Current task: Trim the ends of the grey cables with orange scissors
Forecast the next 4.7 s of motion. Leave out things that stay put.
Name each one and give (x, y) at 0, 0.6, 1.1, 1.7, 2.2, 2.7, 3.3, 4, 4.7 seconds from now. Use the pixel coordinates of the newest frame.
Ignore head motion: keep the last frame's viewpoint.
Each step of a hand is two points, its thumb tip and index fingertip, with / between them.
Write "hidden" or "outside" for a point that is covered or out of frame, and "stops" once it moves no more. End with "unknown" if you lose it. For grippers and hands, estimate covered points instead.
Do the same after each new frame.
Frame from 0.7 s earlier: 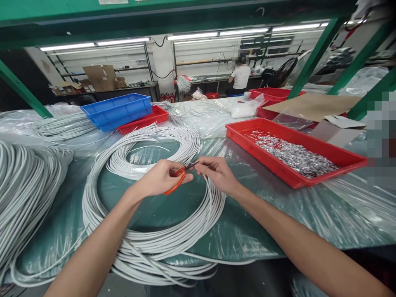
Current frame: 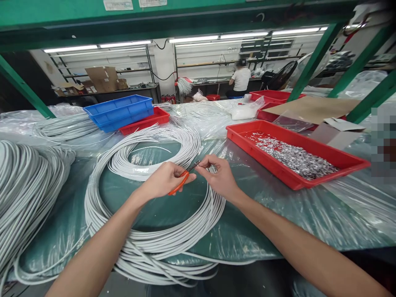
orange scissors: (184, 177) (179, 167) (180, 167) (178, 166) (183, 169) (182, 169) (181, 167) stops
left hand: (196, 180)/(179, 189) (194, 166)/(187, 170) (195, 169)/(189, 171) (196, 166)/(186, 176) (199, 171)/(192, 174) (196, 172)/(191, 171) (192, 170)/(189, 172) (181, 168)/(178, 173) (193, 170)/(188, 171)
right hand: (197, 165)/(202, 171) (196, 166)/(200, 173) (193, 168)/(197, 176) (194, 168)/(199, 174) (198, 169)/(204, 177) (193, 168)/(197, 174) (193, 164)/(189, 172) (195, 160)/(193, 167) (190, 168)/(192, 180)

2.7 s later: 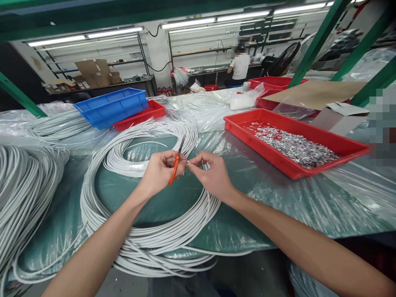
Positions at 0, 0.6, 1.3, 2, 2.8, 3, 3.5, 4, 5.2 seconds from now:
orange scissors: (176, 163) (175, 162) (173, 162) (173, 160) (166, 156) (167, 156) (170, 157) (173, 161) (175, 162)
grey cable: (204, 180) (199, 180) (202, 177) (200, 181) (201, 177) (200, 176) outside hidden hidden
left hand: (191, 166)/(186, 165) (187, 164)/(184, 167) (176, 163)/(174, 168) (187, 164)/(183, 166) (180, 153)/(177, 159) (179, 154)/(176, 160) (180, 160)/(177, 162) (180, 162)/(178, 165) (180, 165)/(179, 168)
right hand: (188, 162)/(192, 168) (187, 157)/(184, 167) (190, 154)/(188, 161) (184, 162)/(187, 174) (189, 159)/(185, 162) (189, 158)/(184, 161) outside/(328, 289) (338, 291)/(328, 274) (216, 187)/(222, 177)

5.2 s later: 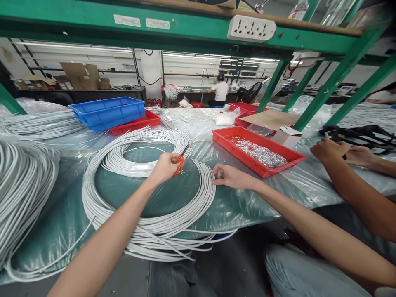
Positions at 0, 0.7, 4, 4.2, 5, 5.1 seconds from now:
left hand: (185, 164)/(183, 167) (187, 164)/(182, 168) (196, 168)/(189, 171) (195, 164)/(188, 168) (186, 157)/(183, 159) (189, 159)/(185, 161)
right hand: (212, 183)/(216, 176) (207, 179)/(218, 184) unknown

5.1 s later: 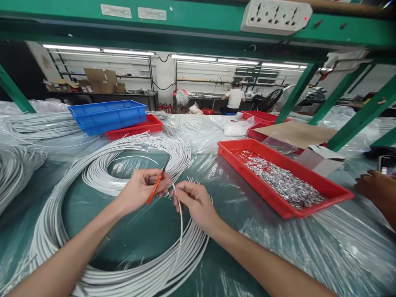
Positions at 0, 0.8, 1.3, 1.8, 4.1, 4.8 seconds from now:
orange scissors: (158, 181) (163, 186) (166, 190) (167, 187) (162, 183) (157, 184)
grey cable: (181, 216) (187, 223) (188, 222) (188, 222) (187, 226) (183, 223)

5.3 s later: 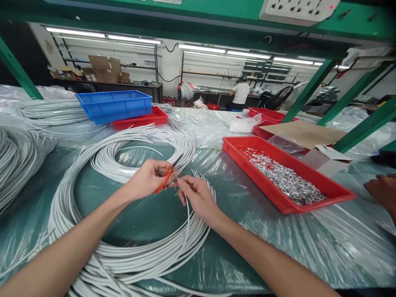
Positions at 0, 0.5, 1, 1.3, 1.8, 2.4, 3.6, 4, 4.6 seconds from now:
orange scissors: (167, 177) (161, 184) (164, 184) (163, 185) (164, 187) (164, 188) (170, 177) stops
left hand: (181, 178)/(174, 182) (169, 185)/(153, 185) (174, 191)/(154, 192) (173, 190)/(156, 196) (174, 193)/(158, 201) (174, 194)/(158, 197) (183, 181)/(180, 181) (179, 183)/(180, 183) (176, 182)/(176, 182)
right hand: (178, 179)/(175, 189) (184, 174)/(179, 180) (184, 174)/(182, 186) (183, 175)/(181, 186) (183, 178)/(187, 185) (183, 178)/(183, 189) (180, 180)/(184, 187) (179, 182)/(183, 189) (178, 181)/(179, 187)

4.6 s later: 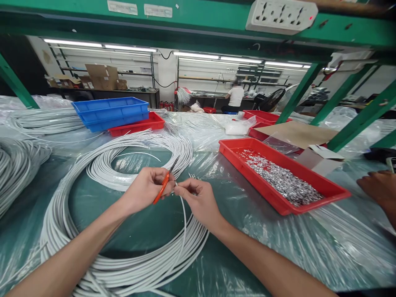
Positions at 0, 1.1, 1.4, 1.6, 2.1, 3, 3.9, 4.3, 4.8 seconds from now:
orange scissors: (165, 182) (164, 181) (164, 181) (164, 182) (165, 184) (165, 183) (162, 188) (161, 190) (163, 192)
left hand: (172, 188)/(172, 188) (173, 186)/(173, 185) (178, 187)/(176, 188) (178, 188)/(176, 189) (176, 185)/(174, 190) (173, 184)/(168, 190) (161, 191)/(157, 196) (158, 194)/(151, 196) (160, 195)/(159, 202)
right hand: (175, 187)/(175, 193) (174, 186)/(179, 191) (176, 185)/(176, 192) (176, 185)/(175, 193) (176, 183)/(176, 196) (175, 184)/(175, 192) (180, 180)/(177, 188) (178, 182)/(177, 192) (178, 183)/(175, 193)

